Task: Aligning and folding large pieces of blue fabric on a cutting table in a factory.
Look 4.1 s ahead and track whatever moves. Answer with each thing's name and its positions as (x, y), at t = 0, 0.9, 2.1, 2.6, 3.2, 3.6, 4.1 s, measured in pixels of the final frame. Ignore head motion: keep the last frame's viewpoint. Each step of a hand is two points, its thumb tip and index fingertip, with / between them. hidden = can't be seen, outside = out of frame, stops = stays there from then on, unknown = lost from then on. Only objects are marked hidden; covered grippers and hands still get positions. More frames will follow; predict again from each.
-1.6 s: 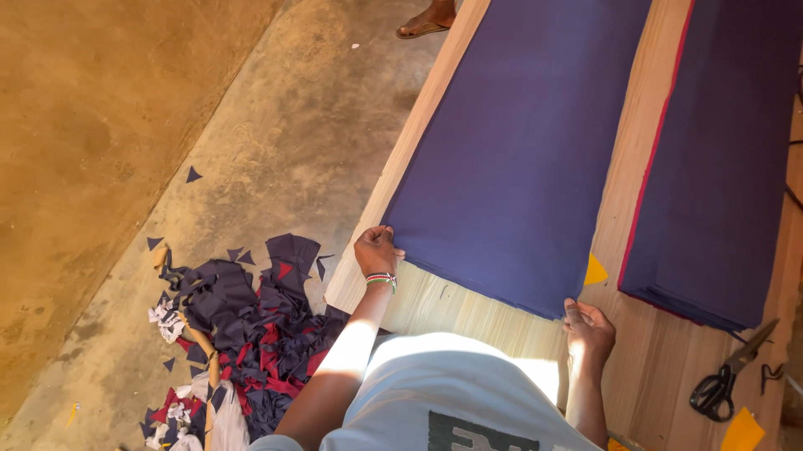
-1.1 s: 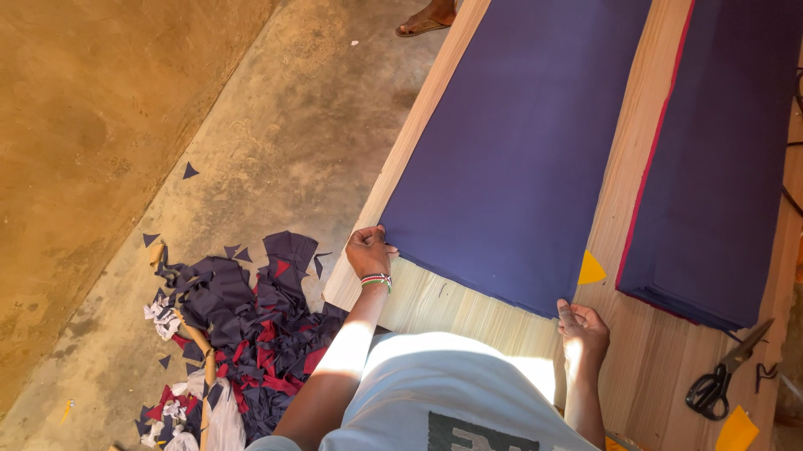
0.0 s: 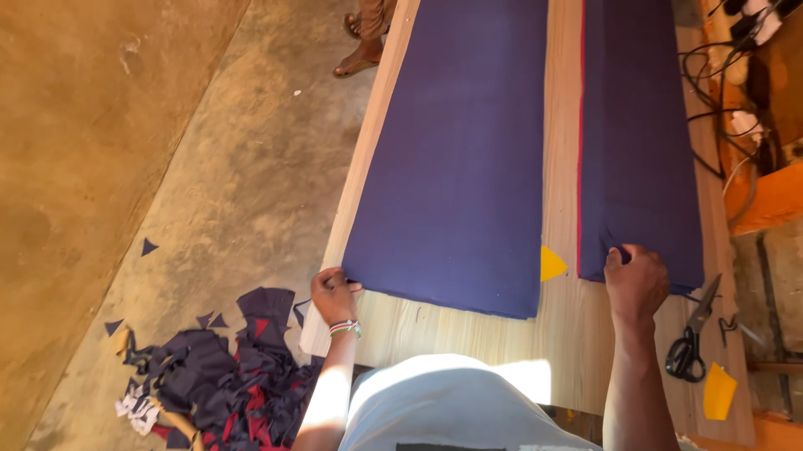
navy blue fabric panel: (637, 138) (488, 85) (500, 88) (479, 136) (469, 158) (464, 163) (460, 162)
left hand: (338, 276)/(339, 272) (480, 198)/(476, 203) (404, 195)/(413, 180) (373, 240)/(375, 248) (357, 256)/(356, 260) (353, 258)/(353, 261) (351, 259)/(349, 265)
right hand: (616, 252)/(625, 248) (483, 224)/(493, 218) (578, 215)/(562, 215) (571, 270)/(575, 276) (552, 287)/(556, 293) (543, 292)/(546, 299) (542, 303)/(541, 300)

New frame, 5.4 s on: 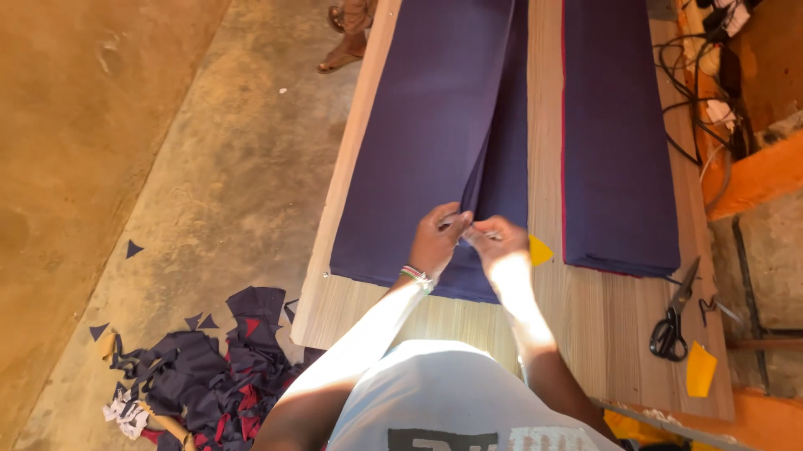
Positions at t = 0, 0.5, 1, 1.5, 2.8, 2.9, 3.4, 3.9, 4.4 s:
navy blue fabric panel: (470, 106) (454, 143) (441, 153) (429, 155) (423, 146) stops
navy blue fabric panel: (615, 138) (615, 138) (615, 138) (615, 138) (573, 106) (501, 119) (482, 122) (508, 66) (474, 109)
left hand: (467, 215)/(458, 205) (352, 231)/(351, 230) (343, 257)/(343, 257) (339, 258)/(340, 266) (376, 237)/(376, 231) (454, 216)/(438, 201) (364, 218)/(365, 213) (513, 141)/(517, 131) (378, 208)/(388, 194)
right hand: (463, 230)/(472, 228) (528, 271)/(534, 274) (521, 292)/(526, 291) (520, 295)/(525, 296) (557, 226)/(567, 225) (503, 227)/(509, 219) (565, 251)/(576, 246) (544, 179)/(495, 188) (556, 220)/(555, 214)

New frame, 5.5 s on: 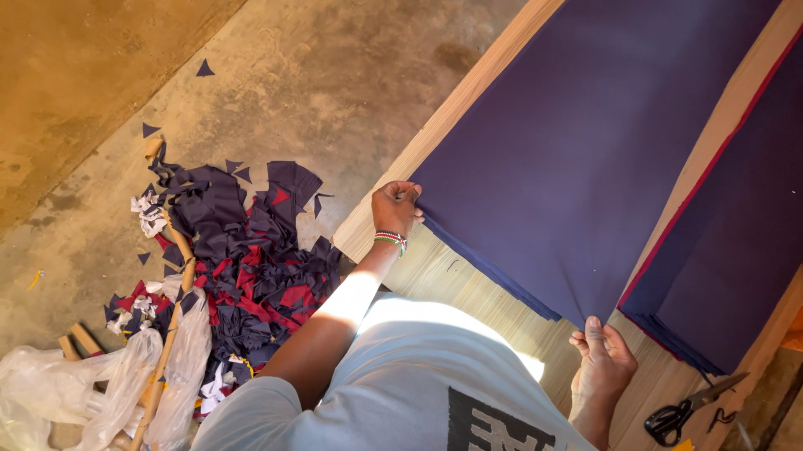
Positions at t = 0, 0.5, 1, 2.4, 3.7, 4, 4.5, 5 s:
navy blue fabric panel: (583, 144) (572, 146) (554, 159) (521, 100) hidden hidden hidden hidden
navy blue fabric panel: (734, 232) (734, 232) (734, 232) (685, 67) (625, 138) (625, 140) (645, 139) (674, 137)
navy blue fabric panel: hidden hidden hidden (773, 193) (773, 193) (773, 193) (773, 193) (768, 222)
left hand: (419, 187)/(417, 189) (410, 185)/(410, 191) (409, 188)/(402, 192) (553, 188)/(553, 187) (406, 201)/(411, 201) (403, 201)/(407, 200) (404, 199)/(409, 200) (394, 197)/(393, 195)
right hand: (593, 319)/(593, 325) (558, 312)/(562, 316) (564, 318)/(565, 322) (543, 218)/(552, 210) (565, 308)/(568, 309) (558, 308)/(560, 312) (563, 311)/(563, 312) (657, 305)/(669, 307)

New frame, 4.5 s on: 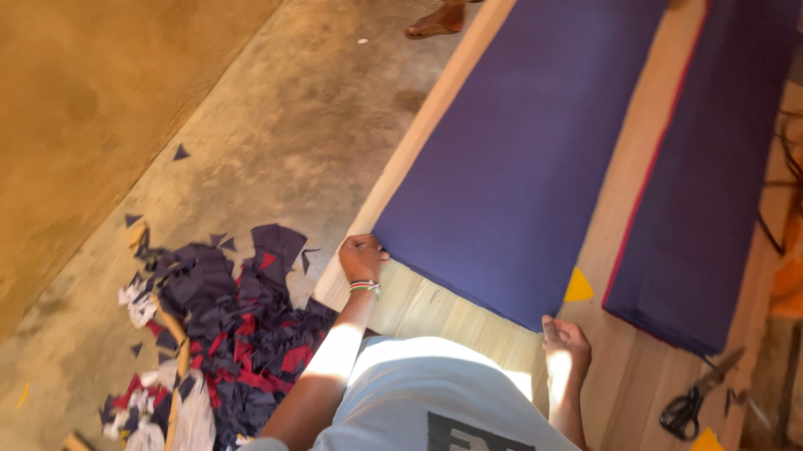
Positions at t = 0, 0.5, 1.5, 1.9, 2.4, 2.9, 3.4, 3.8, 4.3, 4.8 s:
navy blue fabric panel: (703, 175) (706, 199) (568, 120) (635, 94) (572, 90) (556, 153) (540, 153) (527, 150) (524, 152) (501, 173)
left hand: (372, 242)/(377, 242) (362, 242)/(361, 240) (495, 184)/(495, 187) (604, 188)/(604, 190) (494, 149)/(497, 150) (431, 215)/(432, 221) (402, 208)/(401, 222) (388, 217)/(389, 224) (382, 220)/(379, 230) (369, 227)/(365, 233)
right hand: (547, 320)/(548, 321) (633, 296)/(644, 296) (594, 244)/(595, 238) (559, 230)/(562, 234) (636, 201)/(622, 198) (617, 309)/(622, 297) (580, 308)/(581, 315) (568, 309)/(570, 317) (550, 309)/(553, 314) (559, 317)/(565, 322)

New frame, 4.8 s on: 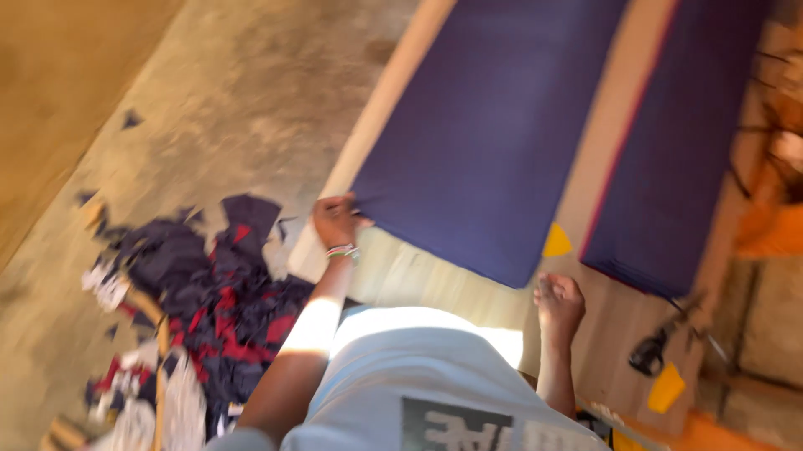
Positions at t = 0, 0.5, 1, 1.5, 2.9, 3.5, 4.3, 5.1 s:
navy blue fabric panel: (678, 144) (691, 179) (682, 139) (546, 85) (507, 122) (480, 93) stops
navy blue fabric panel: hidden hidden hidden (681, 156) (681, 156) (689, 157) (569, 83) outside
left hand: (348, 195)/(344, 201) (336, 211)/(334, 207) (376, 199)/(381, 188) (471, 167)/(471, 171) (352, 195)/(347, 200) (339, 201)/(339, 198) (546, 181)/(522, 159) (647, 121)/(649, 120)
right hand: (542, 275)/(548, 280) (616, 254)/(619, 255) (617, 238)/(627, 236) (511, 199)/(524, 202) (525, 277)/(526, 282) (616, 251)/(621, 251) (530, 197)/(545, 205) (654, 156)/(611, 129)

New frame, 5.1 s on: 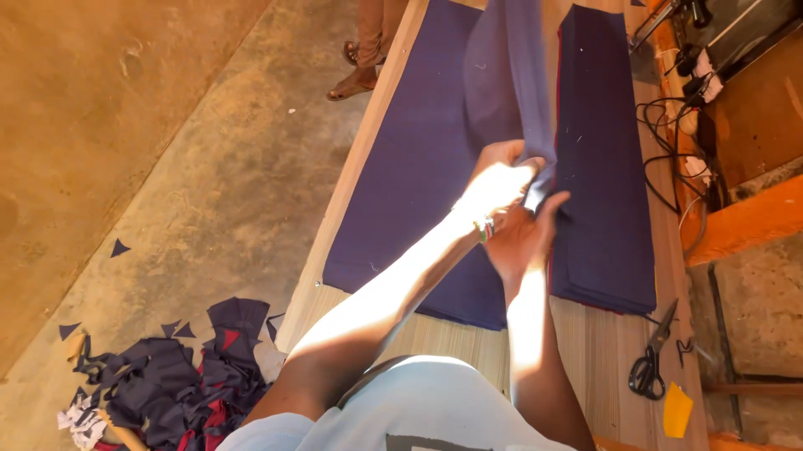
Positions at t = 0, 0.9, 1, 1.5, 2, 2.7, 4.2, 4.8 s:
navy blue fabric panel: (512, 88) (474, 166) (467, 171) (441, 180) (438, 185) (441, 200) (451, 185) (459, 166)
left hand: (543, 167)/(547, 167) (401, 261)/(392, 257) (391, 260)/(389, 260) (345, 261)/(342, 264) (341, 262)/(341, 270) (339, 271)/(332, 278) (413, 163)/(418, 140) (400, 95)/(380, 82)
right hand: (556, 191)/(521, 178) (574, 286)/(582, 273) (564, 292)/(565, 282) (515, 299)/(517, 298) (517, 309)/(522, 308) (532, 302)/(530, 295) (493, 313)/(500, 302) (495, 314)/(502, 306)

